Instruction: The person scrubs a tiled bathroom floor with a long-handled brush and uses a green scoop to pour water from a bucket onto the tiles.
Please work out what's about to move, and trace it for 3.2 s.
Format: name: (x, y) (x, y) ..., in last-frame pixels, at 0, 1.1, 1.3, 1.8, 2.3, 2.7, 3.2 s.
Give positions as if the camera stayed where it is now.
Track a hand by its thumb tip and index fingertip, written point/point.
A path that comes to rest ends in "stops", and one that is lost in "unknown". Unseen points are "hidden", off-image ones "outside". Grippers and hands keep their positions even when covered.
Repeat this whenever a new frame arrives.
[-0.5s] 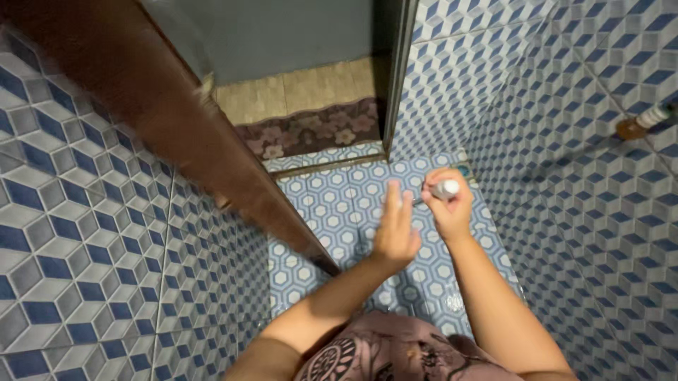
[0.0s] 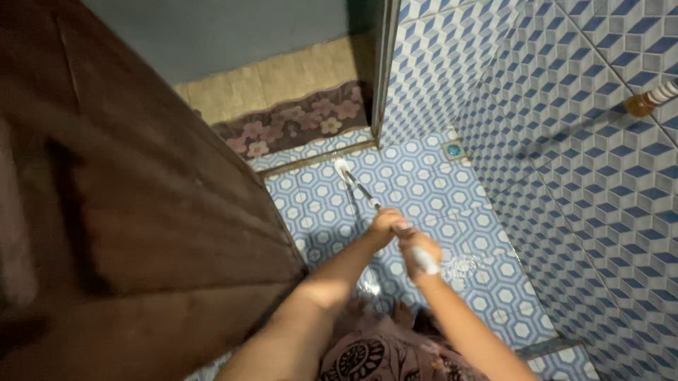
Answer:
long-handled scrub brush: (381, 212) (384, 203) (380, 206) (371, 188) (379, 183) (391, 182) (336, 187)
left hand: (405, 226)/(408, 220) (400, 213)/(403, 209) (393, 216)/(400, 211) (388, 201)/(394, 192) (400, 189)/(407, 186) (413, 191)/(416, 186) (354, 188)/(357, 186)
right hand: (401, 236)/(403, 242) (395, 219)/(398, 229) (393, 222)/(395, 229) (374, 202)/(377, 210) (383, 191)/(385, 200) (400, 194)/(402, 202) (368, 188)/(369, 191)

